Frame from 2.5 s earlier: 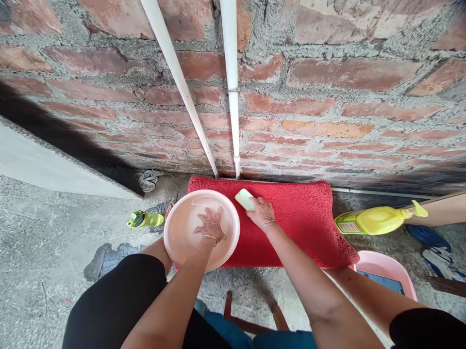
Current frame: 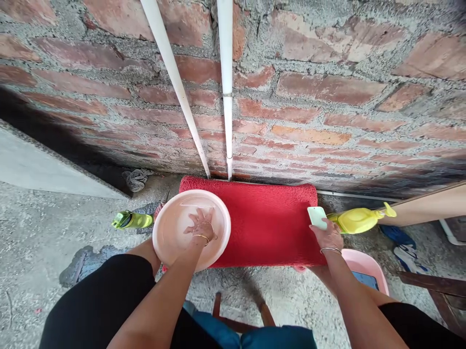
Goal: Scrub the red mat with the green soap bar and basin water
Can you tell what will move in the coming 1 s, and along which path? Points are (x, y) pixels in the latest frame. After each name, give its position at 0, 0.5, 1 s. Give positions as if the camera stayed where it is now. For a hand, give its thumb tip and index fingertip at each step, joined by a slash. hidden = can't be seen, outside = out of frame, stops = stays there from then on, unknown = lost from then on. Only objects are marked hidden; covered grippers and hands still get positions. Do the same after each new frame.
pale green soap bar: (317, 218) (237, 215) (311, 223)
right hand: (308, 223)/(313, 214) (239, 228)/(239, 216) (305, 232)/(310, 223)

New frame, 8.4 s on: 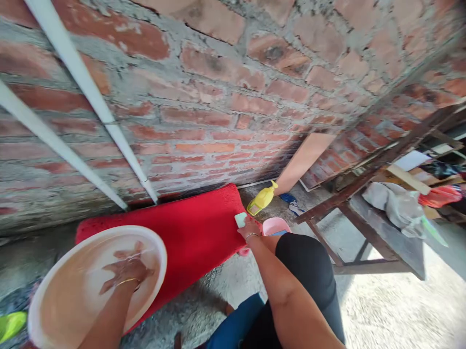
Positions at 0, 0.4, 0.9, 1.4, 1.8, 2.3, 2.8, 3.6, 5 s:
pale green soap bar: (242, 221) (180, 239) (229, 219) (186, 231) (195, 225) (227, 215) (172, 226) hidden (169, 214)
left hand: (175, 233)/(159, 220) (148, 276)/(136, 245) (147, 276)/(136, 247) (149, 276)/(135, 249) (150, 277)/(136, 250) (148, 278)/(136, 249) (145, 280)/(136, 248) stops
right hand: (241, 230)/(243, 222) (181, 253)/(183, 240) (227, 228)/(230, 222) (187, 243)/(188, 232) (194, 237)/(197, 227) (223, 224)/(226, 217) (172, 239)/(175, 228) unknown

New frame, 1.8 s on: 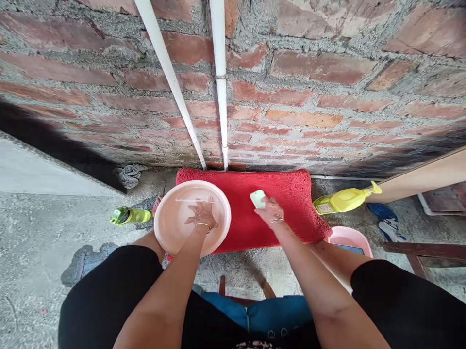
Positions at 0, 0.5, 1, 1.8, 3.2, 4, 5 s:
pale green soap bar: (258, 200) (294, 202) (239, 193) hidden (238, 181) (296, 186) (281, 221)
left hand: (216, 225)/(209, 201) (215, 226)/(209, 200) (213, 226)/(210, 200) (214, 227)/(211, 199) (213, 227)/(211, 200) (212, 225)/(208, 199) (212, 229)/(216, 215)
right hand: (256, 210)/(260, 202) (287, 210)/(291, 204) (237, 204)/(240, 195) unknown

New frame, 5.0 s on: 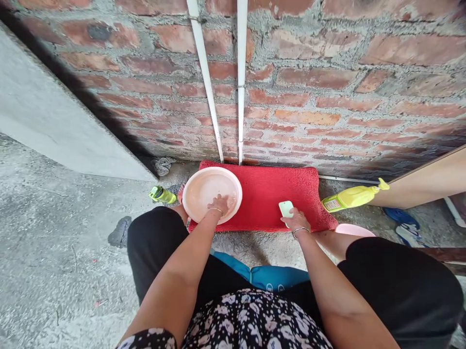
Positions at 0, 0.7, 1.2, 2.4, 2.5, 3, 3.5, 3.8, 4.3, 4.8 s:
pale green soap bar: (287, 209) (255, 216) (271, 214) (274, 223) (276, 223) (247, 215) (283, 211) (255, 203) (284, 206) (285, 205)
left hand: (226, 208)/(229, 198) (232, 215)/(237, 207) (230, 224)/(235, 210) (234, 222)/(234, 213) (233, 221)/(233, 213) (227, 228)/(230, 212) (228, 225)/(231, 216) (229, 228)/(233, 213) (232, 226)/(234, 211) (235, 227)/(233, 209)
right hand: (281, 218)/(287, 213) (257, 228)/(259, 220) (267, 224)/(272, 218) (276, 238)/(277, 228) (278, 237)/(279, 228) (250, 226)/(250, 216) (276, 215)/(282, 212) (254, 213)/(257, 204) (279, 213)/(285, 209) (282, 214)/(286, 208)

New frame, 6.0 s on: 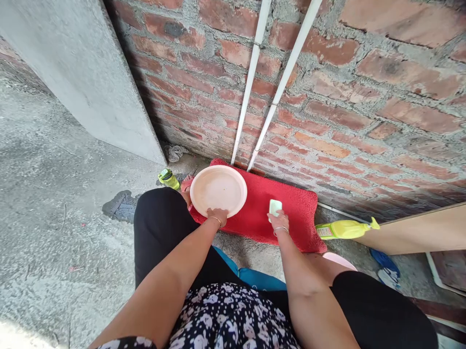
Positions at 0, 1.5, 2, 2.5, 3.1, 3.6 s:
pale green soap bar: (275, 208) (290, 211) (254, 214) (263, 213) (272, 213) (262, 200)
right hand: (269, 214)/(275, 211) (284, 215)/(290, 213) (253, 223)/(257, 216) unknown

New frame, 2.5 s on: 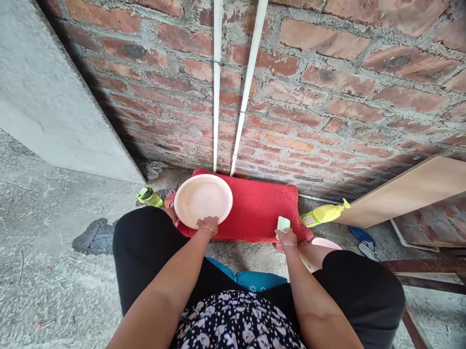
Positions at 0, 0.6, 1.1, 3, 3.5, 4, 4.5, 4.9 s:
pale green soap bar: (251, 214) (260, 212) (248, 201) (253, 191) (252, 187) (273, 203) (256, 207) (277, 217)

